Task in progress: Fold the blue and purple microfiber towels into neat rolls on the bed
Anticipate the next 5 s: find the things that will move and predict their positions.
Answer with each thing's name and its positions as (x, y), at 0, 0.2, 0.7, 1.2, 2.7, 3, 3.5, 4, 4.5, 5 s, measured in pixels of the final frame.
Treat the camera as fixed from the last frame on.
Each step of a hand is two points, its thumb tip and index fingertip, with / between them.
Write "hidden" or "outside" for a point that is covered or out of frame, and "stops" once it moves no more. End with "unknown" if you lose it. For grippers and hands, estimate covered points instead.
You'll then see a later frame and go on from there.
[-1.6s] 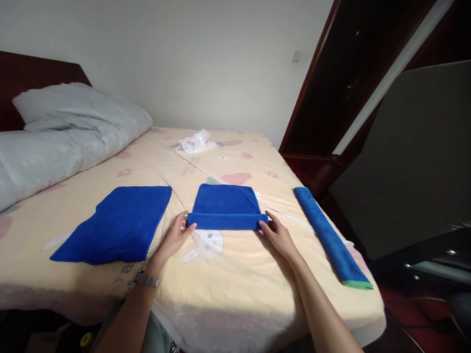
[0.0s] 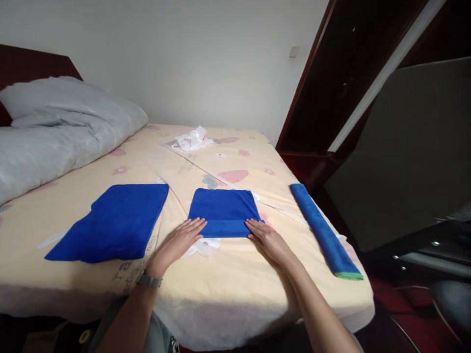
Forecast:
blue microfiber towel: (224, 213) (225, 213) (224, 213) (224, 212) (224, 205) (224, 215) (225, 224) stops
left hand: (204, 237)/(209, 222) (198, 238)/(204, 222) (214, 242)/(218, 223) (210, 237)/(216, 222) (190, 215)/(186, 205) (187, 219)/(185, 212) (196, 232)/(199, 223) (214, 244)/(222, 227) (215, 241)/(222, 226) (199, 243)/(205, 226)
right hand: (250, 235)/(243, 223) (257, 235)/(251, 223) (234, 240)/(229, 222) (242, 235)/(237, 223) (256, 214)/(260, 203) (261, 219)/(262, 210) (259, 232)/(256, 221) (232, 244)/(228, 225) (233, 240)/(227, 226) (255, 240)/(248, 225)

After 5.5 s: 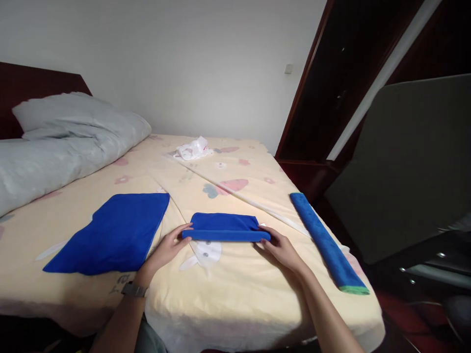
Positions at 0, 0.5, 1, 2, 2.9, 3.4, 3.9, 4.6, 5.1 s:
blue microfiber towel: (225, 228) (226, 225) (228, 232) (227, 238) (292, 233) (326, 231) (322, 239) stops
blue microfiber towel: (117, 234) (117, 234) (117, 234) (117, 234) (117, 234) (106, 236) (103, 236) (217, 299) (216, 307)
left hand: (190, 236)/(192, 224) (192, 224)/(189, 216) (195, 233)/(197, 223) (198, 230)/(191, 217) (253, 246)/(251, 243) (147, 247)/(143, 236) (133, 247)/(133, 243) (210, 276)/(207, 261) (204, 271)/(207, 271)
right hand: (263, 238)/(259, 226) (261, 225)/(262, 215) (265, 239)/(259, 224) (262, 236)/(265, 224) unknown

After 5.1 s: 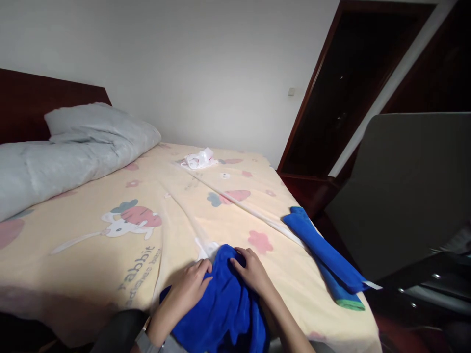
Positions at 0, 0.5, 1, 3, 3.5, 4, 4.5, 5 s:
blue microfiber towel: (219, 306) (224, 319) (215, 337) (219, 316) (239, 108) (234, 240) (234, 229) (231, 222)
left hand: (207, 275)/(210, 274) (209, 286)/(229, 284) (199, 279)/(216, 270) unknown
right hand: (234, 258)/(234, 248) (229, 263)/(226, 242) (219, 271)/(210, 261) (286, 162)/(288, 174) (309, 100)/(304, 103) (273, 289)/(268, 289) (266, 258)/(266, 264) (266, 267)/(271, 281)

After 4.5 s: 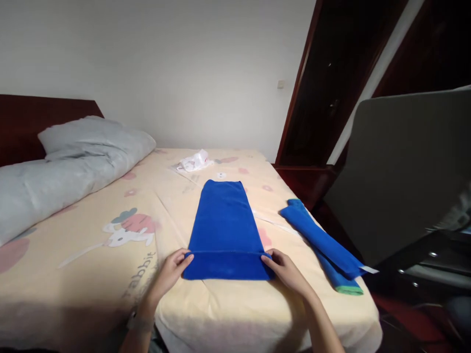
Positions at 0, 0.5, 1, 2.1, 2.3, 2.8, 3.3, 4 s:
left hand: (194, 251)/(193, 254) (194, 262)/(181, 272) (195, 272)/(185, 278) (199, 279)/(201, 274) (198, 278)/(199, 279) (198, 275)/(194, 273) (201, 297)/(209, 283) (196, 269)/(195, 251)
right hand: (262, 251)/(263, 257) (263, 260)/(269, 273) (265, 271)/(274, 281) (263, 269)/(262, 272) (265, 272)/(264, 273) (265, 271)/(266, 273) (260, 294)/(256, 282) (263, 254)/(264, 260)

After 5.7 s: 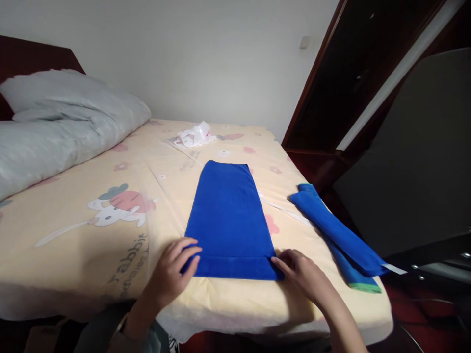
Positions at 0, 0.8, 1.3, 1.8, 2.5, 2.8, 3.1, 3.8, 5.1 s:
blue microfiber towel: (229, 219) (228, 218) (228, 219) (227, 211) (228, 216) (227, 220) (227, 220) (226, 218) (227, 209)
left hand: (196, 258)/(204, 249) (200, 276)/(213, 256) (184, 267)/(203, 256) (188, 249)/(189, 241) (188, 245)/(185, 249) (187, 249)/(184, 249) (186, 248)/(184, 245) (212, 279)/(222, 254) (186, 241)/(183, 229)
right hand: (275, 255)/(280, 262) (257, 278)/(247, 249) (274, 271)/(261, 257) (274, 249)/(270, 249) (274, 250)/(271, 252) (271, 252)/(271, 257) (275, 253)/(275, 251) (247, 276)/(237, 250) (273, 244)/(272, 235)

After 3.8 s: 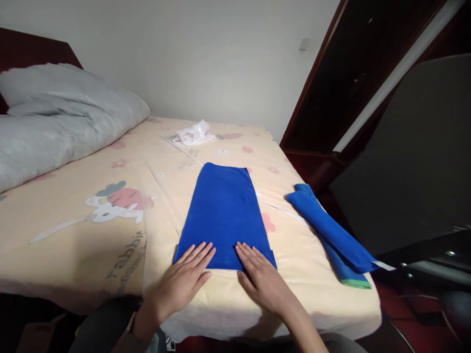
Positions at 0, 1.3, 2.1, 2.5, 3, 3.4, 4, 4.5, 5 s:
left hand: (209, 275)/(219, 251) (183, 238)/(181, 227) (193, 254)/(201, 246) (207, 268)/(216, 252) (210, 266)/(217, 251) (191, 262)/(206, 246) (185, 243)/(186, 233) (186, 239)/(183, 236) (185, 238)/(184, 237)
right hand: (243, 273)/(234, 247) (269, 242)/(268, 233) (268, 252)/(262, 245) (266, 252)/(264, 253) (291, 267)/(292, 263) (273, 271)/(266, 258) (270, 241)/(265, 234) (263, 246)/(266, 229) (269, 239)/(261, 235)

